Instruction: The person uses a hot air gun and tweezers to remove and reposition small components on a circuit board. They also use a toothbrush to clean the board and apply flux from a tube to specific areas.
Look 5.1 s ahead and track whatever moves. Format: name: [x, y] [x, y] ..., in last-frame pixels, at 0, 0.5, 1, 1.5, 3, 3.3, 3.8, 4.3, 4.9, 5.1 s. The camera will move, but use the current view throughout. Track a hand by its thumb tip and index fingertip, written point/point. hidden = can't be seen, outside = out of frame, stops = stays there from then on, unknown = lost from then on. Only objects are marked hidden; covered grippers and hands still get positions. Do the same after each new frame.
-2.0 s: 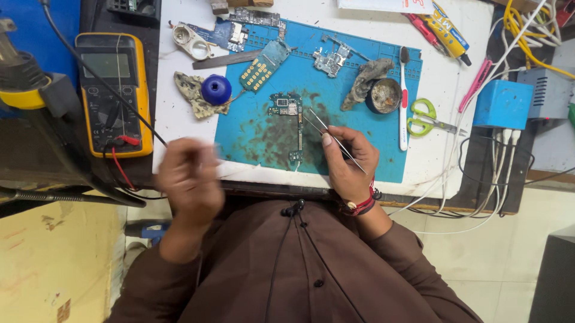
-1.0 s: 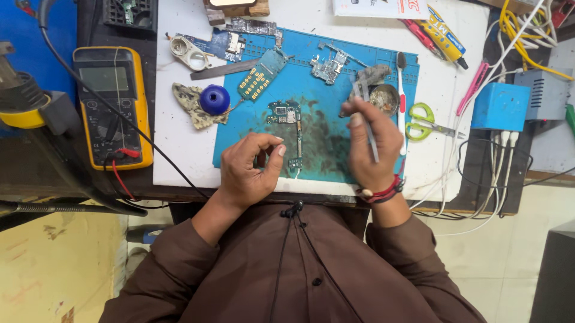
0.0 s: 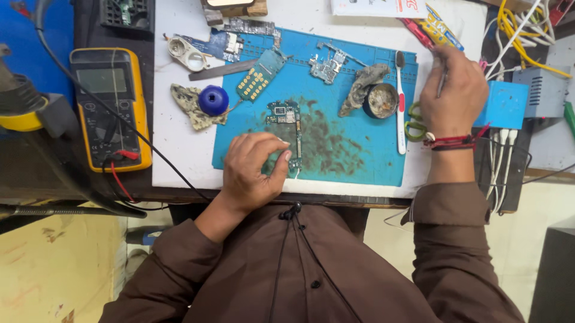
metal tweezers: [442, 81] [384, 116] [316, 157] [329, 147] [338, 150] stops
red precision screwdriver: [419, 34] [419, 39] [273, 147] [262, 133] stops
left hand: [285, 153]/[284, 147] [285, 158]/[283, 152] [289, 155]/[292, 146] [276, 133]/[272, 124] stops
right hand: [441, 65]/[439, 54] [432, 60]/[437, 55] [305, 162]/[308, 157] [322, 142]/[324, 124] [322, 139]/[327, 138] stops

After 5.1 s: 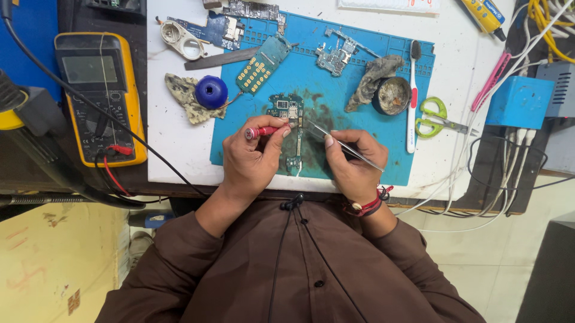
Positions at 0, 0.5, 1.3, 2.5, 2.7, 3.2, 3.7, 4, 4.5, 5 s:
metal tweezers: [347, 147] [346, 147] [346, 146] [347, 146] [348, 148] [351, 145] [450, 152] [451, 145] [454, 135] [457, 124]
red precision screwdriver: [267, 131] [267, 131] [267, 131] [267, 130] [266, 130] [263, 128] [254, 123] [242, 117] [223, 118] [217, 123]
crumpled grey rag: [371, 80] [371, 80] [371, 80] [371, 80] [371, 80] [371, 80] [371, 80] [371, 80] [371, 80] [358, 84]
left hand: [285, 129]/[281, 122] [286, 129]/[281, 121] [286, 129]/[282, 121] [285, 128]/[281, 121] [286, 128]/[281, 122] [282, 128]/[277, 119] [270, 133]/[269, 120] [250, 128]/[241, 115] [241, 129]/[223, 109] [309, 168]/[284, 111]
right hand: [330, 137]/[334, 136] [331, 135]/[335, 132] [330, 134]/[335, 130] [330, 135]/[335, 134] [331, 136]/[335, 134] [333, 132]/[338, 127] [451, 117]/[431, 135] [458, 93]/[472, 102] [422, 76]/[433, 75] [357, 89]/[364, 81]

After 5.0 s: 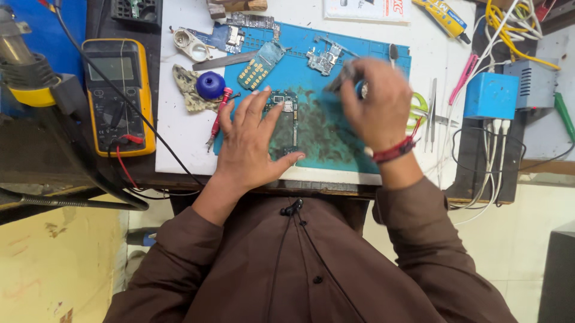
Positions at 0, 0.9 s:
crumpled grey rag: [343, 78] [294, 116]
right hand: [342, 82]/[348, 75] [299, 126]/[292, 108]

